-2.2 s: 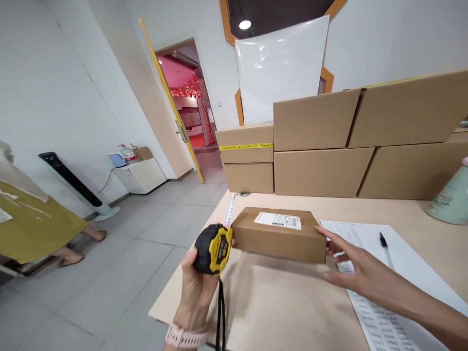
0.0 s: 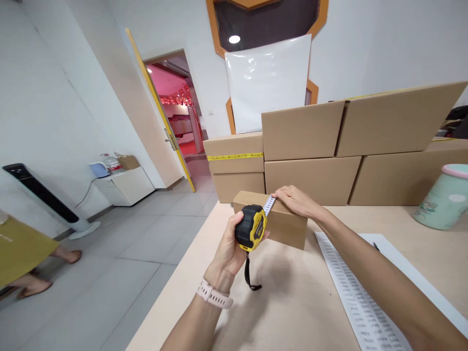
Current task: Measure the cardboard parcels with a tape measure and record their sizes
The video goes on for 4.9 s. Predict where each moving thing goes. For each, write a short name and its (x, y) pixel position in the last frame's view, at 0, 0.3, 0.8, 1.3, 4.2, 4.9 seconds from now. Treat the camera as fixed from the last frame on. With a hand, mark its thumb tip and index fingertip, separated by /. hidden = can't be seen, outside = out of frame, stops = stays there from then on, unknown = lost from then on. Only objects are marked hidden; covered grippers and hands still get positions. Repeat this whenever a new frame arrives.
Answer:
yellow and black tape measure: (251, 227) (251, 226) (250, 226) (251, 226) (242, 300) (242, 300)
small flat cardboard parcel with shipping label: (276, 219) (277, 219) (277, 219) (276, 219) (258, 246) (258, 246)
pen with black cap: (377, 248) (377, 248) (377, 248) (377, 248) (403, 233) (415, 254)
left hand: (243, 211)/(253, 209) (245, 211)/(255, 208) (245, 210)/(255, 207) (244, 210)/(255, 207) outside (397, 316)/(377, 283)
right hand: (277, 191)/(273, 201) (277, 190)/(273, 201) (276, 190)/(273, 200) (277, 190)/(273, 201) (399, 240)/(395, 229) (360, 244)/(369, 251)

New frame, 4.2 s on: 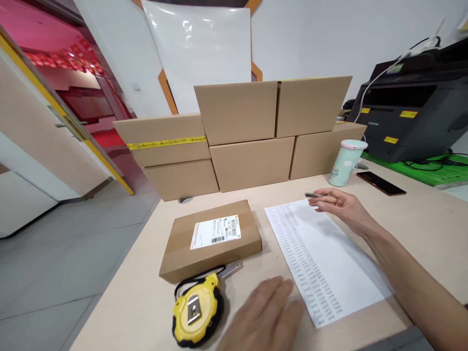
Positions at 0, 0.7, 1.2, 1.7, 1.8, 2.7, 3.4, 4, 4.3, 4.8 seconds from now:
pen with black cap: (319, 196) (326, 210) stops
left hand: (289, 328)/(308, 302) (319, 256)/(307, 238) stops
right hand: (318, 202)/(316, 194) (296, 212)/(302, 215) (299, 218)/(308, 221) (299, 219)/(306, 223) (298, 219)/(306, 223) (300, 219)/(308, 222) stops

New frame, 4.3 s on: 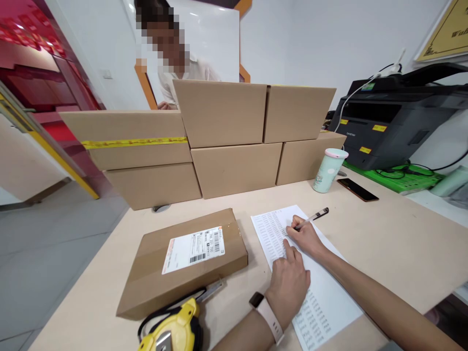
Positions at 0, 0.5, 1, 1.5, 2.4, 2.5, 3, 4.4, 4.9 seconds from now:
yellow and black tape measure: (172, 332) (172, 332) (172, 332) (172, 332) (172, 332) (183, 343) (196, 332) hidden hidden
pen with black cap: (312, 218) (312, 218) (312, 218) (312, 217) (295, 242) stops
left hand: (307, 270)/(294, 248) (307, 271)/(294, 247) (307, 271)/(294, 247) (307, 271)/(294, 247) outside/(246, 342) outside/(169, 350) outside/(185, 321) unknown
right hand: (289, 228)/(296, 231) (290, 228)/(297, 230) (290, 228)/(297, 230) (290, 228)/(297, 230) (302, 218)/(297, 209) (301, 216)/(296, 207) (232, 333)/(209, 311) (235, 267)/(231, 254) (222, 158)/(211, 152)

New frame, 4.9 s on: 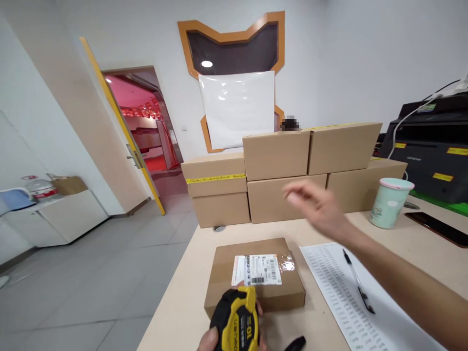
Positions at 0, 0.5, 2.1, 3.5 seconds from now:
yellow and black tape measure: hidden (246, 322) (179, 268) (182, 275)
right hand: (291, 196)/(283, 191) (238, 261)/(243, 270) (291, 254)/(292, 260) (290, 261)/(292, 263)

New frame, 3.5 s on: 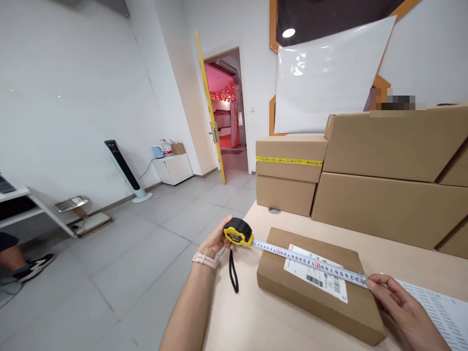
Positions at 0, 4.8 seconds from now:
yellow and black tape measure: (238, 233) outside
left hand: (233, 218)/(239, 227) (239, 350)/(255, 322)
right hand: (368, 280)/(366, 282) (364, 239)/(350, 230)

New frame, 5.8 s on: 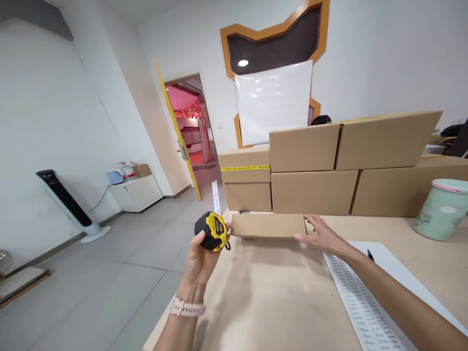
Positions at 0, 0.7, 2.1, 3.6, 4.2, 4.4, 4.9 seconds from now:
yellow and black tape measure: (211, 231) (248, 257) (256, 270) (250, 270) (247, 265) stops
small flat cardboard parcel with shipping label: (268, 226) (269, 217) (268, 212) stops
pen with black cap: (371, 256) (371, 256) hidden (390, 263) (391, 252) (403, 256) (409, 266)
left hand: (205, 229)/(213, 215) (237, 250)/(257, 242) (246, 263)/(263, 252) (245, 274)/(257, 246) (399, 325)/(377, 278) (395, 328)/(370, 279) (391, 326)/(372, 281)
right hand: (296, 235)/(298, 216) (294, 201)/(293, 199) (272, 200)/(272, 200) (382, 253)/(372, 254) (376, 237)/(362, 239) (370, 239)/(372, 253) (359, 248)/(372, 258)

